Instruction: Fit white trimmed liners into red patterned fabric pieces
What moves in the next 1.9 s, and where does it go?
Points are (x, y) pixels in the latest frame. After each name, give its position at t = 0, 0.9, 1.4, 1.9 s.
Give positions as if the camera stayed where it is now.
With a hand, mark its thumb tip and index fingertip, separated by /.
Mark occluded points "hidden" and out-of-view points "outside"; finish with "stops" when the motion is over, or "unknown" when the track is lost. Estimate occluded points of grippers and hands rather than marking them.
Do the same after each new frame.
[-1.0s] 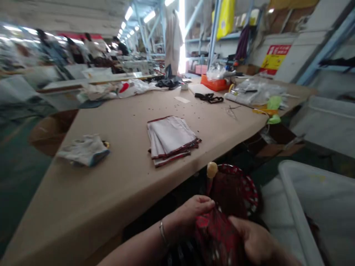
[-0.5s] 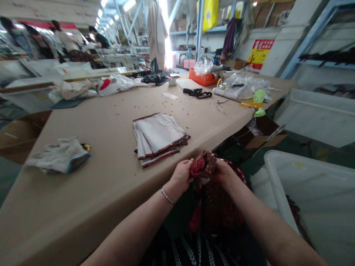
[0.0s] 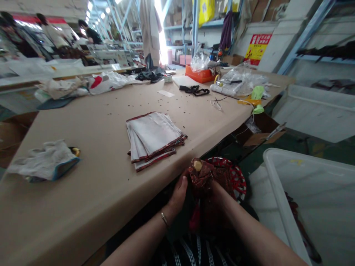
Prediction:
red patterned fabric piece with white lining: (200, 177) (194, 178) (231, 115) hidden
left hand: (188, 177)/(191, 171) (187, 180)/(185, 174) (143, 128)/(146, 125) (155, 156)/(158, 154)
right hand: (200, 177)/(195, 179) (203, 179)/(199, 181) (234, 134)/(227, 133) unknown

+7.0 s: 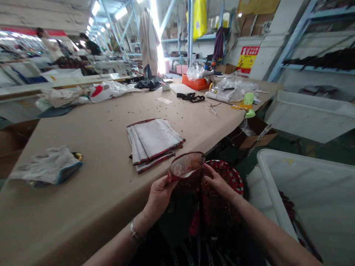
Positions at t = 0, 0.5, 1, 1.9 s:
red patterned fabric piece with white lining: (187, 170) (237, 162) (229, 176) (210, 211)
left hand: (179, 180)/(180, 177) (151, 154)/(152, 156) (156, 159)/(158, 157) (150, 152)/(154, 153)
right hand: (203, 178)/(200, 167) (233, 156)/(229, 156) unknown

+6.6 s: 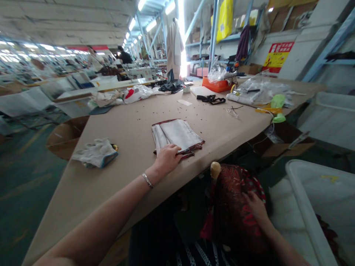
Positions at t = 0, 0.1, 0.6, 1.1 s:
red patterned fabric piece with white lining: (239, 203) (236, 204) (230, 203) (230, 203)
left hand: (181, 154)/(181, 153) (182, 154)/(182, 153) (181, 150)/(181, 152) (174, 151)/(177, 152)
right hand: (243, 193)/(243, 195) (242, 196)/(243, 196) (238, 191)/(237, 185) (203, 183)/(197, 178)

